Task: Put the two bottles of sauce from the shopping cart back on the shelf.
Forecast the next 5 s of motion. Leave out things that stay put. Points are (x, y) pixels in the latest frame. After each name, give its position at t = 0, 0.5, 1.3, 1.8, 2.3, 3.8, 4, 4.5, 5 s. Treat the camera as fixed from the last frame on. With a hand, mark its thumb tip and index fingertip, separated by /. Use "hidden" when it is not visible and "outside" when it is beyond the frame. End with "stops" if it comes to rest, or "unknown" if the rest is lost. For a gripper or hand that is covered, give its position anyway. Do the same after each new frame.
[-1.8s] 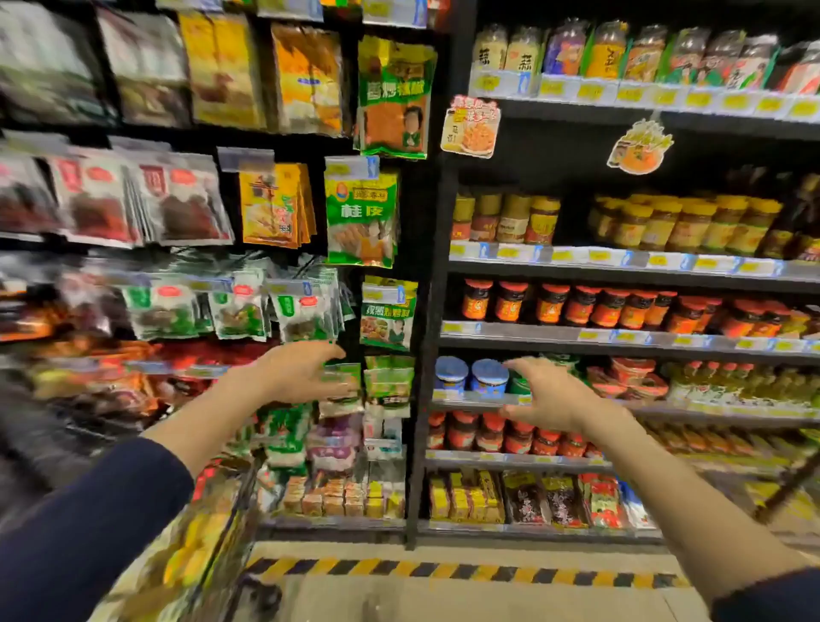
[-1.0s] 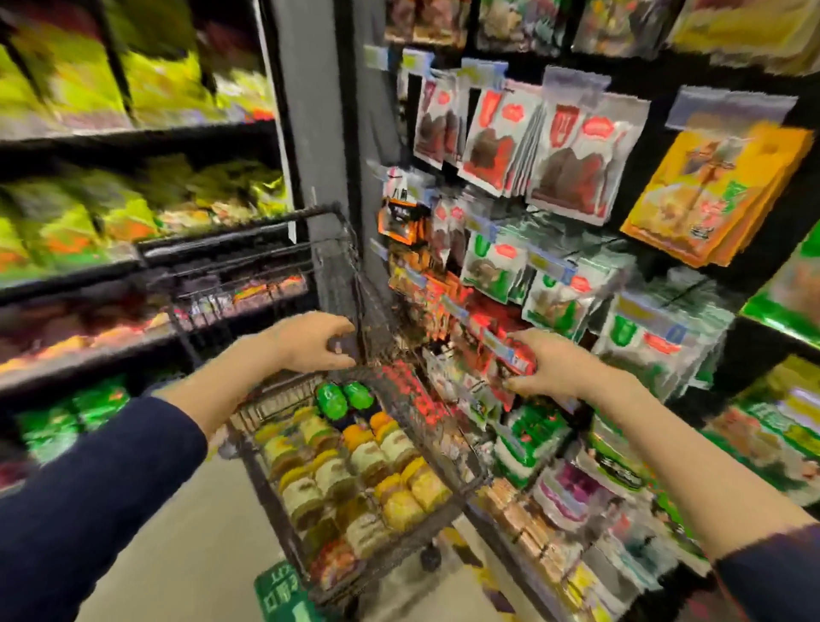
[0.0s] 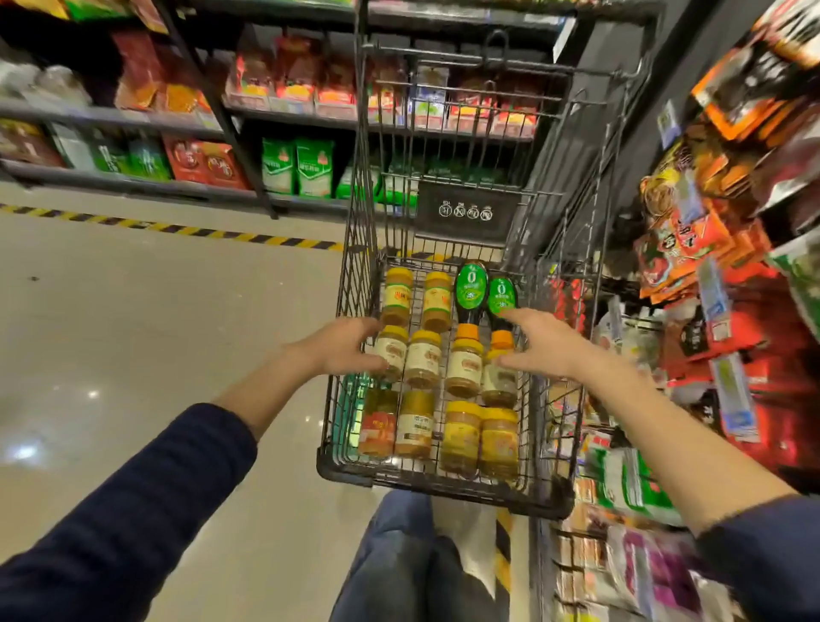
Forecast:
gold-lidded jar with red label: (378, 422) (378, 422) (381, 422) (392, 382) (386, 347) outside hidden hidden hidden
gold-lidded jar with white label: (415, 422) (415, 422) (415, 422) (415, 422) (407, 431) outside hidden hidden hidden
left hand: (389, 361)/(383, 328) (390, 412)/(375, 396) (400, 443)/(389, 425) (411, 401)/(403, 385) (400, 366)/(399, 348) outside unknown
right hand: (489, 360)/(495, 308) (443, 396)/(451, 364) (446, 413)/(454, 387) (418, 424)/(438, 423) (392, 437)/(407, 434) outside unknown

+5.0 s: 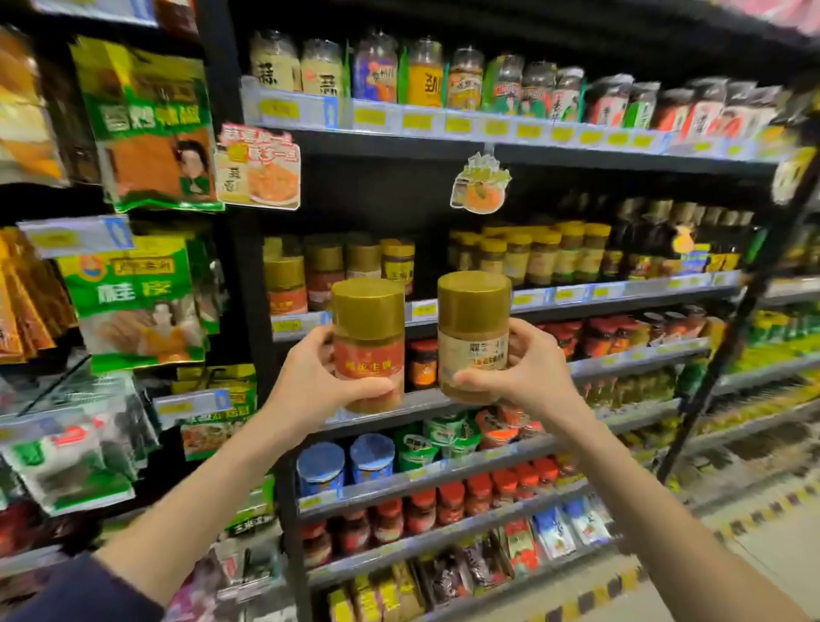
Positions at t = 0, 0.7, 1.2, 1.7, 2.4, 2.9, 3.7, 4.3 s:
gold-lidded jar with red label: (369, 344) (360, 268) (349, 272) (346, 281) (337, 287) (343, 283) stops
gold-lidded jar with white label: (473, 336) (431, 265) (406, 254) (398, 263) (394, 267) (389, 263) (390, 266) (377, 280)
left hand: (393, 385)/(362, 329) (384, 294)/(345, 261) (368, 291)/(337, 268) (363, 301)/(333, 282) (355, 306)/(319, 286) (374, 263)/(346, 218) (401, 244)/(371, 232) (391, 267)/(362, 239)
right hand: (455, 381)/(473, 331) (415, 295)/(435, 260) (393, 279)/(409, 247) (387, 286)/(399, 256) (385, 289)/(395, 256) (378, 283)/(389, 254) (382, 285)/(391, 256) (404, 326)/(402, 299)

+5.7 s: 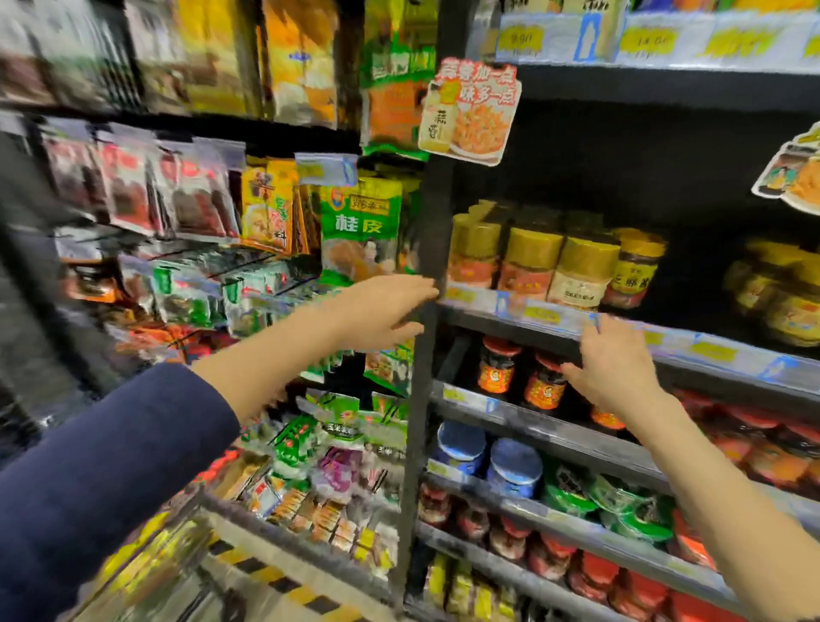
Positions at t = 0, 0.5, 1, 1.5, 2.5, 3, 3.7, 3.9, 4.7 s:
yellow-lidded jar with yellow label: hidden (130, 572) (130, 572) (130, 572) (128, 566) (56, 565) (23, 591) (24, 594) outside
yellow-lidded jar with yellow label: hidden (170, 538) (170, 538) (170, 538) (170, 538) (169, 539) (178, 550) (178, 552) (76, 468)
left hand: (427, 322)/(441, 280) outside outside (23, 563)/(3, 566) (157, 564)/(139, 575) (90, 568)/(72, 564) (52, 585)/(36, 598) (55, 588)/(39, 603) outside
right hand: (561, 363)/(588, 330) (204, 448)/(214, 398) (67, 477)/(55, 439) (107, 487)/(89, 470) (134, 535)/(129, 516) (161, 536)/(155, 517) (160, 564)/(176, 531) (161, 567)/(176, 538) (84, 482)/(77, 457)

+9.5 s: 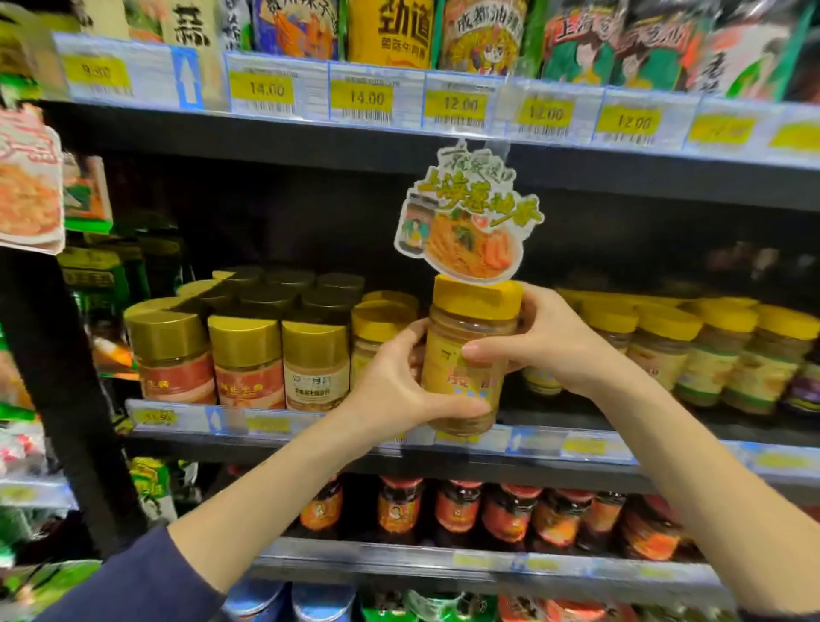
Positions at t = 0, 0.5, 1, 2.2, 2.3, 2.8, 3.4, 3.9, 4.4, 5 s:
yellow-lidded jar with yellow label: (468, 355) (474, 334) (452, 362) (453, 351) stops
left hand: (480, 410)/(458, 331) (405, 473)/(384, 362) (339, 495)/(317, 421) (248, 541)/(261, 440) (162, 607)/(192, 487) outside unknown
right hand: (463, 354)/(455, 306) (468, 327)/(471, 285) (447, 371)/(450, 328) (484, 461)/(506, 388) (431, 537)/(459, 434) outside outside outside outside outside

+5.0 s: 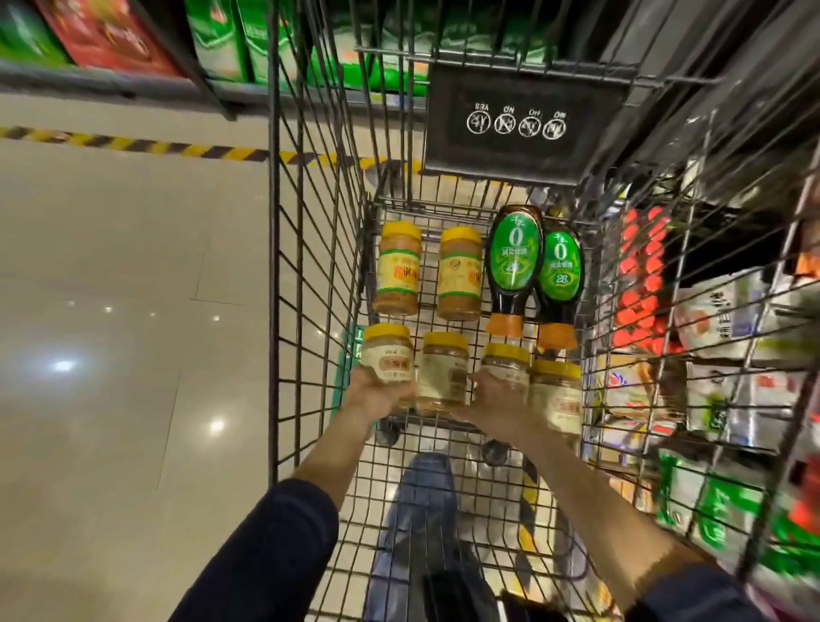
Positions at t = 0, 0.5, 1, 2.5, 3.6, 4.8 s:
yellow-lidded jar with cream label: (387, 363) (382, 379) (369, 364) hidden hidden hidden
left hand: (418, 392)/(407, 372) (410, 427)/(394, 373) (403, 413)/(376, 357) unknown
right hand: (446, 407)/(461, 380) (435, 394)/(448, 393) (419, 392)/(429, 376) unknown

